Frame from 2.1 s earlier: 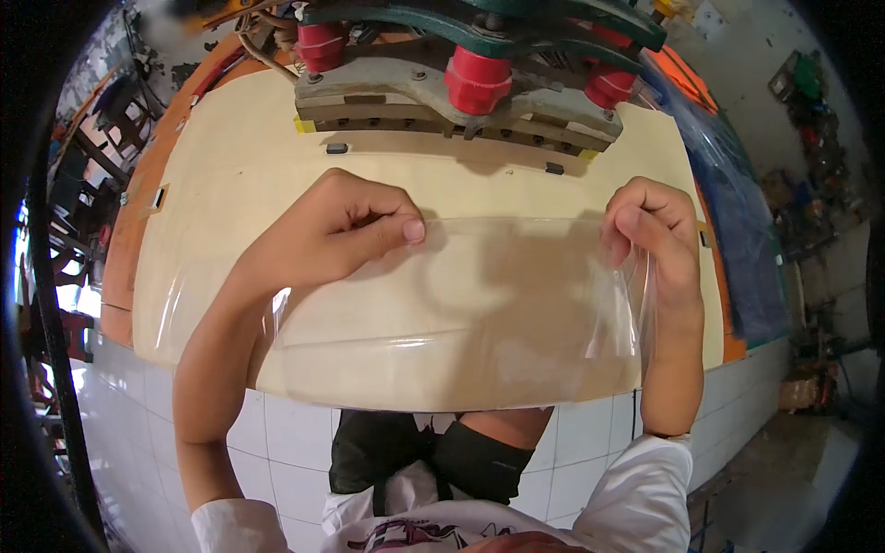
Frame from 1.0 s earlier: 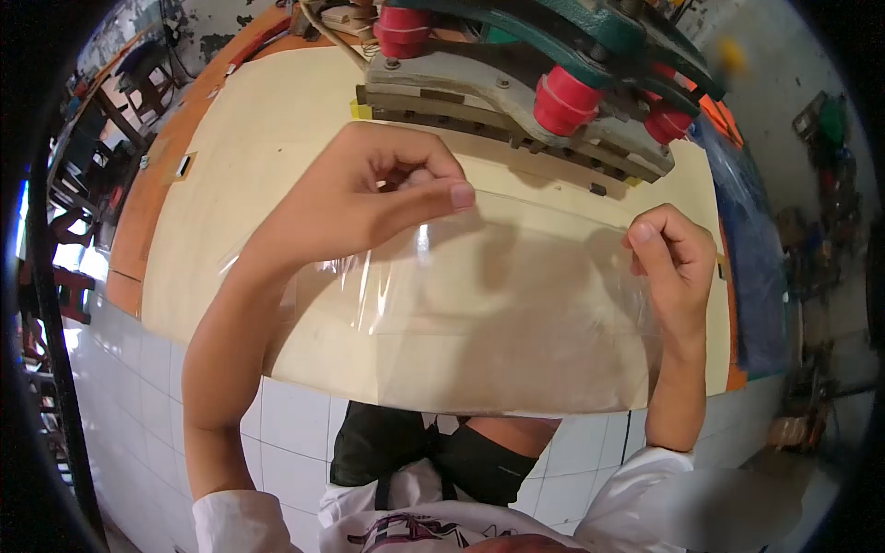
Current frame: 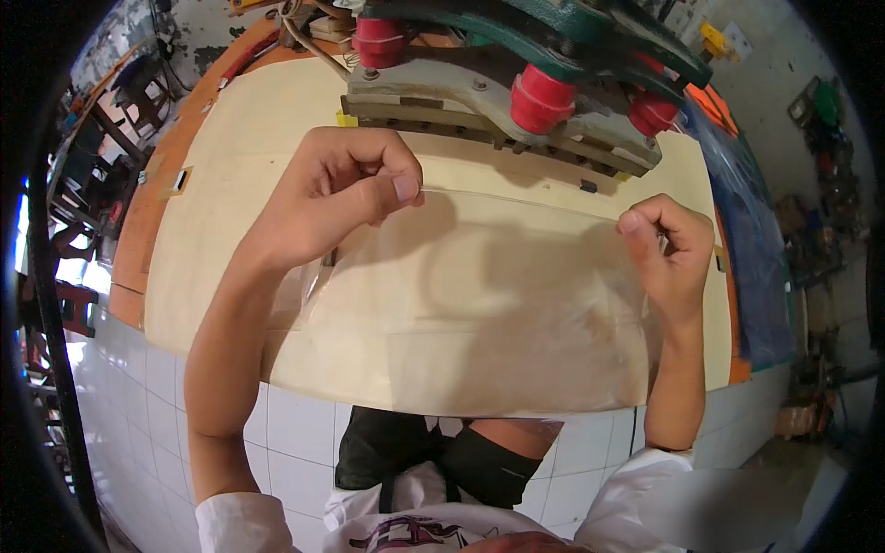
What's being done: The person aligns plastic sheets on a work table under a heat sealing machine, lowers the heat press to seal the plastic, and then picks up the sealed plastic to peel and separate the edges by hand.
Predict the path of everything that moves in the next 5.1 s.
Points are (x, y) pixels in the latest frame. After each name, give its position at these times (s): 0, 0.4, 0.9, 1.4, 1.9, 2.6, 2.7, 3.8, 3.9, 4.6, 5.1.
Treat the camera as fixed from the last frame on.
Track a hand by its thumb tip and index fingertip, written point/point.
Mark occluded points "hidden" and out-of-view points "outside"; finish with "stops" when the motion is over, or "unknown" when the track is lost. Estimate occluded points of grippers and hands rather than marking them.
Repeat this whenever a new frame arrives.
clear plastic sheet: (470, 301) (455, 303) (453, 308) (453, 308) (456, 305) (456, 301) (455, 300) (467, 299) (468, 299) (468, 304) (467, 306)
left hand: (414, 186)/(400, 200) (407, 186)/(404, 199) (398, 201)/(408, 204) (397, 200)/(402, 208) (397, 192)/(402, 201) (405, 192)/(407, 186) (405, 195)/(409, 184) (418, 201)/(409, 191) (419, 200)/(409, 191) (428, 229)/(410, 200) (424, 232)/(379, 218)

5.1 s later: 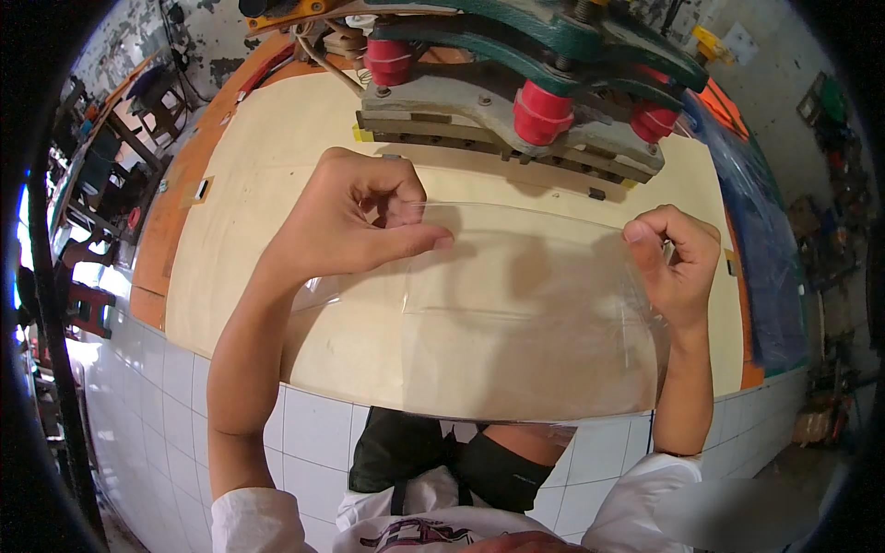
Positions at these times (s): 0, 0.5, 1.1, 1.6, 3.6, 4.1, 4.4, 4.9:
left hand: (435, 240)/(393, 228) (439, 230)/(436, 206) (433, 227)/(435, 197) (435, 222)/(429, 197) (431, 219)/(411, 201) (434, 217)/(422, 196) (432, 217)/(408, 201) (437, 213)/(395, 195)

